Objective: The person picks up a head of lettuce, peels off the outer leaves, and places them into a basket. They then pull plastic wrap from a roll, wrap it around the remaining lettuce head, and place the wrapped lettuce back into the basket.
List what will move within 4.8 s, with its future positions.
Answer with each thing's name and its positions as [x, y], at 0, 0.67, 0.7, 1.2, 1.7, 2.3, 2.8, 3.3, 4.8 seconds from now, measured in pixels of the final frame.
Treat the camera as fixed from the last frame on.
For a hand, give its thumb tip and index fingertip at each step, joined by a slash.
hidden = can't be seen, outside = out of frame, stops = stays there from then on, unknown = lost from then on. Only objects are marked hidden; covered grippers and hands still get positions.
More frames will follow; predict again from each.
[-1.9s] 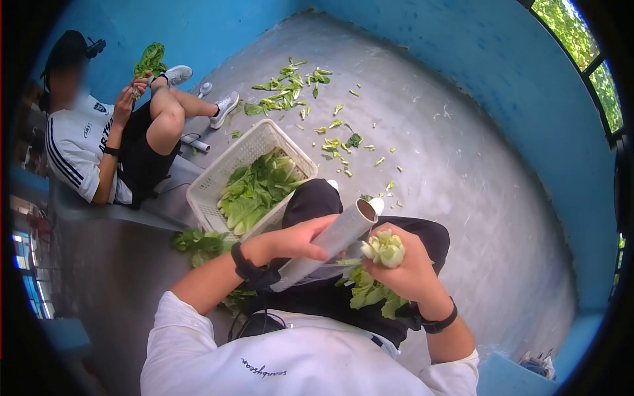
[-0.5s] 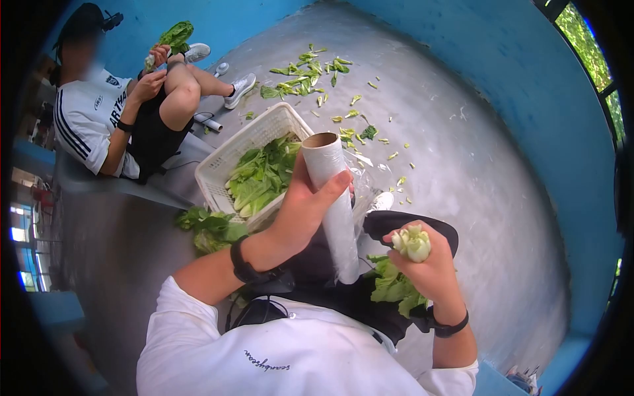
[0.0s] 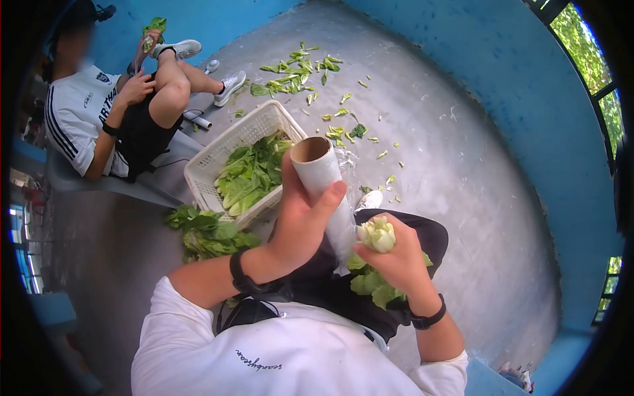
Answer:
roll of plastic wrap: [329, 198] [315, 204] [315, 205] [298, 194] [311, 182] [309, 183] [303, 211] [298, 231] [324, 267]
head of lettuce: [381, 252] [379, 265] [381, 265] [392, 268] [397, 271] [389, 265] [431, 264] [447, 263] [400, 272]
left hand: [341, 186]/[316, 150] [315, 171]/[297, 146] [312, 169]/[295, 146] [292, 148]/[275, 133] [277, 133]/[273, 123] [283, 143]/[271, 124] [287, 157]/[292, 137] [277, 193]/[316, 150] [344, 282]/[378, 232]
right hand: [357, 247]/[370, 232] [365, 258]/[372, 243] [366, 257]/[374, 243] [376, 256]/[387, 244] [377, 258]/[390, 245] [368, 256]/[379, 241] [426, 248]/[434, 237] [447, 248]/[454, 243] [381, 281]/[383, 257]

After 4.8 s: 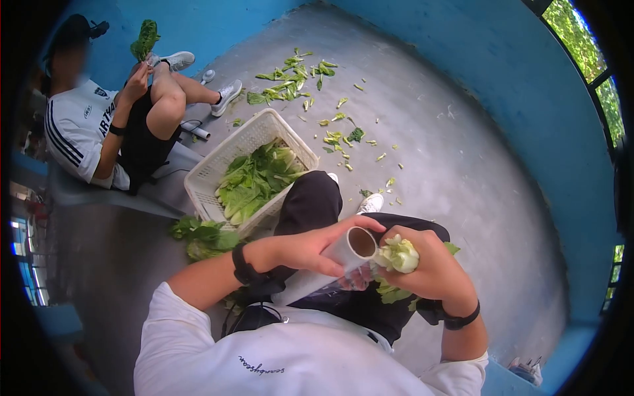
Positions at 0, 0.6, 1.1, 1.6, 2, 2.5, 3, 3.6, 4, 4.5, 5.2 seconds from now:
roll of plastic wrap: [327, 265] [328, 246] [337, 245] [335, 246] [347, 244] [342, 247] [333, 243] [332, 250] [338, 258] [340, 261] [330, 254]
head of lettuce: [402, 265] [405, 256] [408, 261] [421, 257] [424, 252] [407, 253] [395, 260] [411, 257] [391, 261] [398, 257] [410, 249]
left hand: [347, 278]/[378, 229] [349, 262]/[363, 224] [352, 257]/[369, 220] [353, 258]/[361, 212] [359, 265]/[378, 222] [359, 258]/[373, 225] [352, 248]/[358, 216] [352, 254]/[360, 225] [356, 270]/[368, 234] [352, 273]/[367, 244] [341, 261]/[360, 232]
right hand: [384, 276]/[385, 252] [387, 254]/[392, 238] [390, 261]/[395, 246] [407, 252]/[413, 234] [403, 251]/[405, 224] [383, 251]/[390, 232] [377, 287]/[371, 269] [399, 247]/[405, 234] [371, 260]/[378, 244] [374, 247]/[382, 239] [394, 236]/[403, 229]

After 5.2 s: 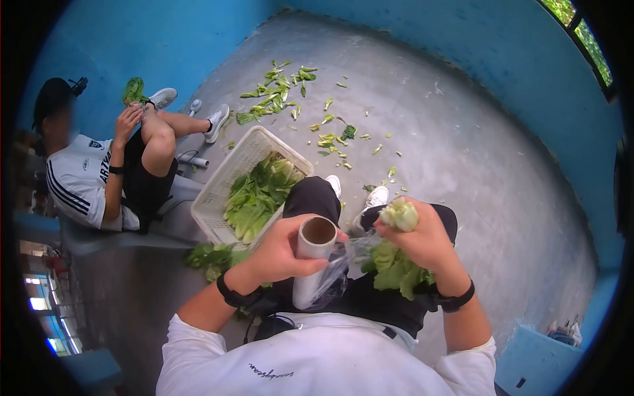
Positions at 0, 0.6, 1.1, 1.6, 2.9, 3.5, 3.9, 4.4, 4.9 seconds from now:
roll of plastic wrap: [312, 259] [316, 260] [324, 276] [310, 271] [323, 273] [308, 258] [310, 260] [306, 255] [296, 255]
head of lettuce: [399, 241] [380, 251] [382, 249] [390, 244] [379, 255] [403, 242] [441, 228] [374, 257] [382, 273]
left hand: [325, 265]/[339, 233] [335, 271]/[343, 231] [334, 292]/[347, 260] [316, 285]/[332, 255] [331, 287]/[337, 258] [301, 262]/[310, 228] [305, 259]/[317, 229] [310, 251]/[327, 210] [300, 198]/[304, 186]
right hand: [379, 230]/[389, 221] [349, 242]/[365, 234] [351, 237]/[362, 229] [363, 231]/[374, 221] [350, 246]/[360, 237] [388, 222]/[394, 215] [436, 201]/[441, 192] [350, 266]/[354, 243] [357, 296]/[353, 281]

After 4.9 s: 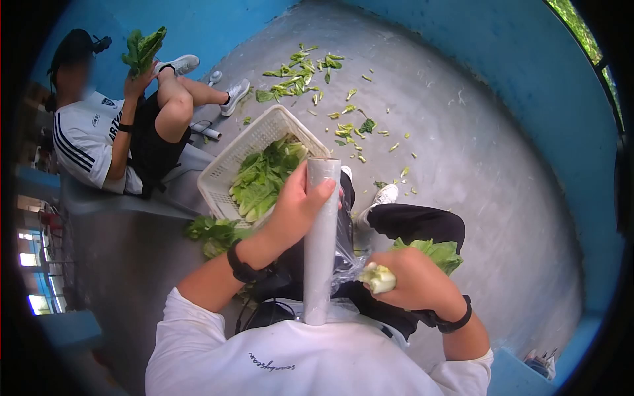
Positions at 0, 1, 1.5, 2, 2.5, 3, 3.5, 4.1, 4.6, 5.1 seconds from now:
roll of plastic wrap: [320, 240] [313, 217] [310, 216] [288, 202] [242, 177] [237, 194] [269, 197] stops
head of lettuce: [401, 268] [410, 260] [378, 269] [407, 279] [456, 291] [438, 275] [443, 262] [443, 250] [409, 251] [387, 251]
sheet of clear plastic wrap: hidden hidden hidden hidden [397, 288] [406, 255] [412, 233] [355, 228] [344, 220] [328, 221]
left hand: [333, 180]/[335, 169] [320, 176]/[322, 146] [311, 166]/[311, 139] [251, 122]/[266, 119] [197, 123]/[208, 123] [246, 172]/[225, 155] [396, 240]/[409, 221] [319, 208]/[320, 216] [299, 211]/[304, 218] [300, 210]/[304, 216]
right hand: [374, 289]/[372, 274] [394, 253]/[395, 236] [348, 274]/[354, 261] [384, 305]/[383, 290] [430, 319]/[425, 304] [424, 280]/[430, 265] [433, 265]/[435, 250] [429, 236]/[424, 226] [390, 240]/[390, 232] [364, 233]/[367, 228]

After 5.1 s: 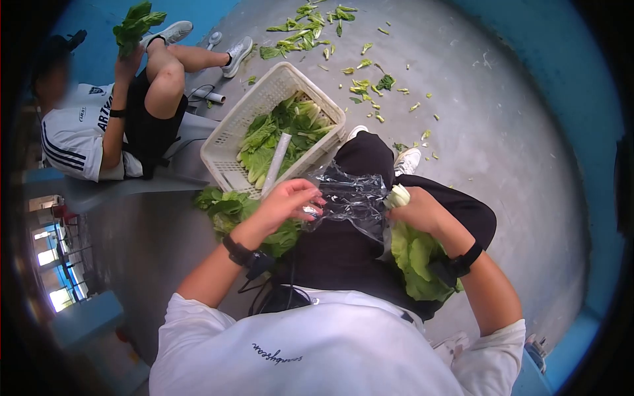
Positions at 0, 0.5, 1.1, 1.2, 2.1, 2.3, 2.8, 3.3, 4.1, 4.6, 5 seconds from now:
head of lettuce: [414, 238] [446, 233] [481, 255] [448, 263] [367, 233] [369, 234] [370, 235] [365, 236] [358, 235] [370, 239] [371, 239]
sheet of clear plastic wrap: [347, 200] [371, 204] [360, 202] [359, 202] [366, 199] [368, 198] [372, 194] [365, 194] [359, 193] [369, 186] [369, 186]
left hand: [314, 189]/[318, 194] [324, 193]/[326, 196] [316, 198]/[322, 188] [318, 202]/[325, 189] [337, 215]/[345, 199] [353, 224]/[358, 207] [348, 224]/[368, 206] [357, 227]/[365, 210] [352, 223]/[362, 213] [364, 219]/[373, 208] [357, 220]/[368, 208]
right hand: [389, 216]/[392, 209] [430, 209]/[433, 203] [485, 227]/[483, 209] [442, 230]/[442, 215] [343, 183]/[359, 167] [348, 169]/[359, 167] [377, 166]/[363, 165] [367, 171]/[367, 172] [369, 188]/[361, 175] [387, 193]/[382, 185] [371, 195]/[372, 193]

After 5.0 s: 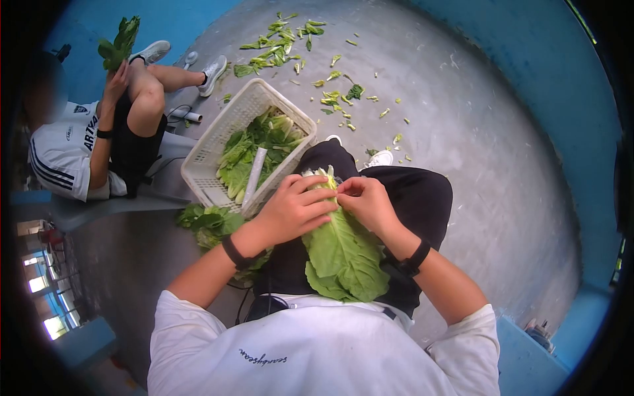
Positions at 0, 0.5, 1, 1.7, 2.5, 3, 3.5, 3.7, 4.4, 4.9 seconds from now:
head of lettuce: [340, 236] [340, 236] [339, 236] [333, 235] [338, 238] [349, 242] [361, 245] [361, 244] [375, 248] [379, 249]
sheet of clear plastic wrap: [334, 187] [341, 190] [347, 193] [325, 200] [333, 204] [356, 212] [381, 215] [384, 217] [392, 221] [406, 232]
left hand: [325, 219]/[333, 207] [327, 218]/[337, 203] [329, 216]/[336, 203] [329, 217]/[312, 161] [336, 224]/[313, 185] [360, 229]/[336, 174] [377, 236]/[374, 204] [378, 239]/[373, 204] [386, 251]/[380, 194] [401, 256]/[409, 217]
right hand: [338, 196]/[339, 194] [356, 192]/[352, 180] [361, 196]/[364, 197] [327, 206]/[331, 207] [341, 212]/[340, 213] [370, 221]/[368, 220] [408, 209]/[403, 215] [412, 219]/[408, 225] [405, 214]/[401, 220] [441, 219]/[430, 224]

